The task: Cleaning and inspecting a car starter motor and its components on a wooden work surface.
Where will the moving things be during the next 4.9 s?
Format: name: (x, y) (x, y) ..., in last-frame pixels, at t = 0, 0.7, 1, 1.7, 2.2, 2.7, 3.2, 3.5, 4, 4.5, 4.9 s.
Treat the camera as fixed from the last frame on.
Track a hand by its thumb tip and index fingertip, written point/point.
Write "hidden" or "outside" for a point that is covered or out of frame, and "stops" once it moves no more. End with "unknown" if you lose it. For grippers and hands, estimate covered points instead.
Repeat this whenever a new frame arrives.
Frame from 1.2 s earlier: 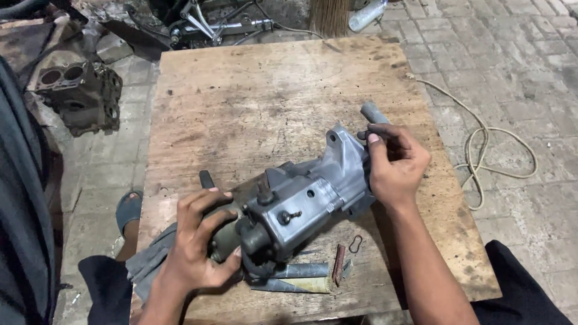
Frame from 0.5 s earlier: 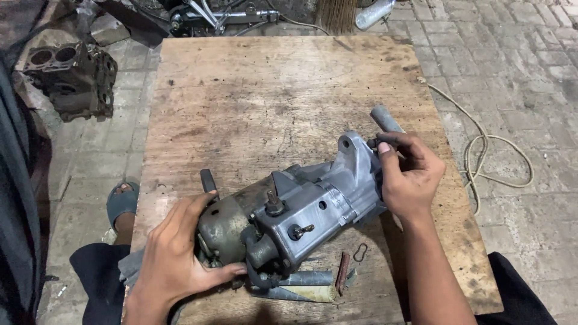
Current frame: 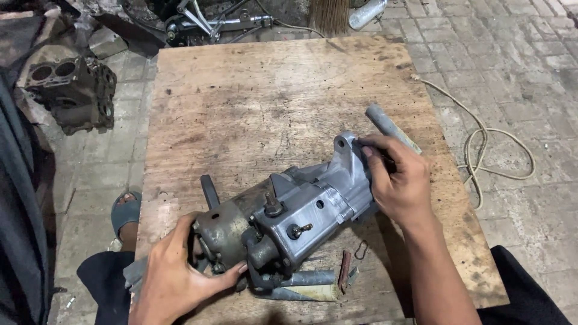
car starter motor: (289, 212) (302, 224) (320, 223) (378, 223) (434, 224) (420, 215) (440, 224) (481, 239) (409, 217) (363, 190) (339, 208)
left hand: (242, 269)/(203, 218) (239, 268)/(199, 198) (242, 261)/(215, 181) (278, 208)/(345, 125) (384, 208)/(462, 122) (422, 245)/(357, 177) (402, 225)/(379, 189) (464, 237)/(423, 183) (441, 198)/(401, 157) (352, 168)/(332, 135) (309, 189)/(313, 139)
right hand: (366, 151)/(361, 142) (412, 208)/(415, 202) (437, 223)/(443, 219) (431, 160)/(391, 111) (451, 222)/(434, 147) (434, 184)/(451, 148) (533, 210)/(488, 172) outside/(535, 156) (522, 226)/(468, 186) (417, 206)/(409, 187) (387, 251)/(374, 204)

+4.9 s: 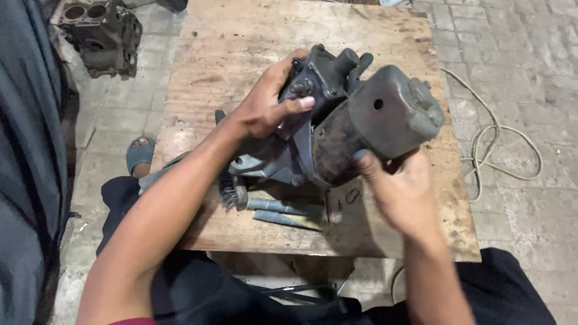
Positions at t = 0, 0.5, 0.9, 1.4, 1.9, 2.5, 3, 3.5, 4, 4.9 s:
car starter motor: (334, 125) (348, 119) (338, 98) (342, 93) (350, 107) (364, 121) (368, 130) (368, 132) (369, 127) (369, 132)
black-handled wire brush: (230, 181) (230, 181) (230, 181) (230, 206) (332, 175) (347, 185) (358, 183) (359, 181) (361, 170) (361, 170)
left hand: (310, 97)/(321, 69) (345, 86)/(333, 43) (247, 168)/(217, 168) (229, 233)/(217, 217) (345, 186)/(322, 182) (362, 193)/(341, 176) (372, 194)/(352, 179) (371, 194)/(352, 181) (334, 146)/(327, 141) (312, 126)/(307, 115)
right hand: (367, 150)/(367, 131) (410, 97)/(417, 93) (396, 59)/(404, 77) (404, 49)/(410, 71) (416, 74)/(423, 88) (439, 104)/(460, 105) (442, 119)/(450, 125) (440, 123)/(452, 133) (435, 112)/(432, 127) (438, 133)/(443, 133)

